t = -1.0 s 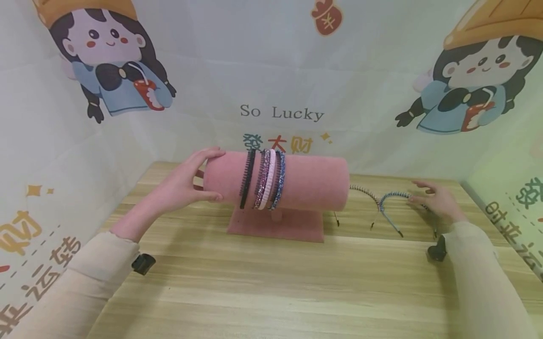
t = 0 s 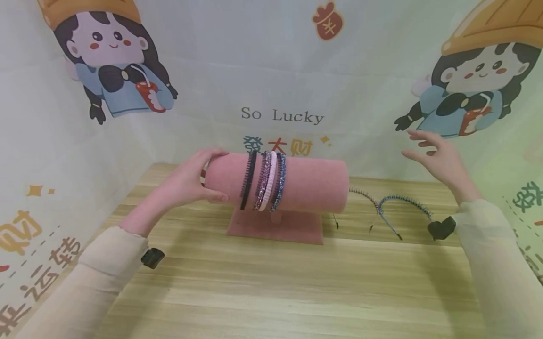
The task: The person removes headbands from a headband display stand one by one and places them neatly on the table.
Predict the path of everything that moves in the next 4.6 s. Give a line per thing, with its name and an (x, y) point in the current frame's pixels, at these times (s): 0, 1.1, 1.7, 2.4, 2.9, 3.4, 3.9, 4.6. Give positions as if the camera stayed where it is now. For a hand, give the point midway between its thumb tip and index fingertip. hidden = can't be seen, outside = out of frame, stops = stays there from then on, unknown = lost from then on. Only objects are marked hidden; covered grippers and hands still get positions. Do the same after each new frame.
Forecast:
black headband with blue rhinestones: (282, 181) (282, 181) (282, 181) (282, 179) (282, 180) (283, 178) (288, 176) (306, 168)
right hand: (389, 141) (310, 136) (277, 154) (269, 172) (268, 178) (270, 177) (277, 170) (292, 164)

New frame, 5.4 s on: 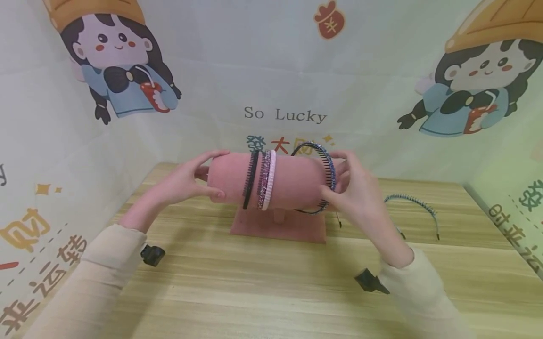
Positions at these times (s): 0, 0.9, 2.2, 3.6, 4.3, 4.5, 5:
black headband with blue rhinestones: (331, 169) (360, 158) (379, 141) (380, 125) (393, 124) (405, 126) (455, 121)
right hand: (316, 171) (341, 160) (359, 153) (377, 141) (396, 129) (406, 132) (440, 123)

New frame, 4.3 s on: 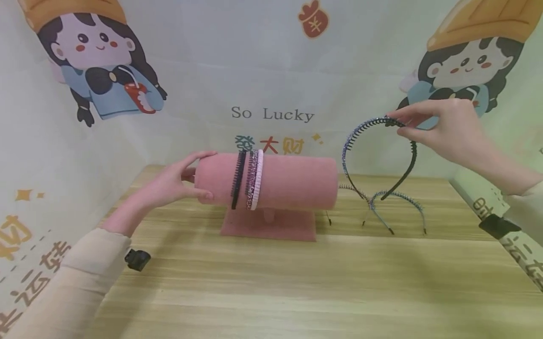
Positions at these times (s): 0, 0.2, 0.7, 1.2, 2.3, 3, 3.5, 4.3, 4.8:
black headband with blue rhinestones: (378, 121) (390, 123) (437, 118) (464, 124) (451, 185) (441, 191) (433, 193) (430, 194) (428, 190)
right hand: (381, 127) (390, 129) (424, 120) (447, 125) (438, 185) (442, 195) (434, 199) (433, 201) (423, 197)

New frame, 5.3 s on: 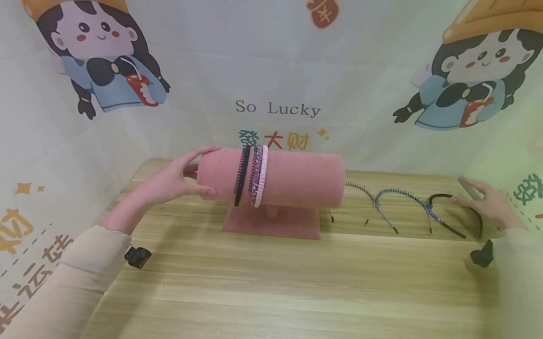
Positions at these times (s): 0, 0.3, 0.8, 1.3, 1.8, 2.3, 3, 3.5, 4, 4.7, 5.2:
pale pink headband with black teeth: (263, 175) (263, 175) (263, 175) (263, 175) (263, 175) (263, 175) (263, 175) (263, 175) (263, 175) (263, 176) (279, 172)
right hand: (436, 184) (436, 166) (429, 139) (402, 120) (366, 117) (326, 121) (289, 135) (273, 144) (260, 155) (256, 167) (264, 167)

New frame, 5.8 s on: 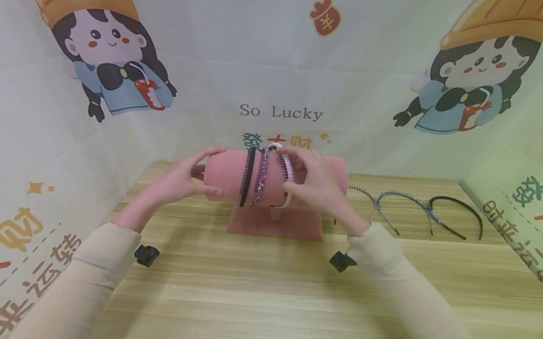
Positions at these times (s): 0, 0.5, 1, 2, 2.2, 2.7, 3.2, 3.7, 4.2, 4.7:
pale pink headband with black teeth: (289, 171) (292, 169) (299, 168) (310, 165) (323, 156) (334, 153) (351, 146) (357, 146) (361, 144) (362, 144)
right hand: (276, 167) (276, 168) (283, 165) (297, 163) (307, 158) (317, 155) (332, 151) (337, 152) (340, 152) (342, 151)

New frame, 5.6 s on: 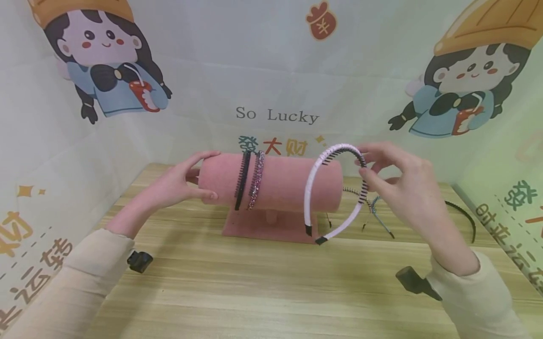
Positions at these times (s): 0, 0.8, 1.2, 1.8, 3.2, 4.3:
pale pink headband with black teeth: (350, 149) (360, 174) (362, 187) (358, 212) (350, 236) (353, 234)
right hand: (345, 162) (353, 177) (358, 189) (353, 214) (345, 234) (345, 231)

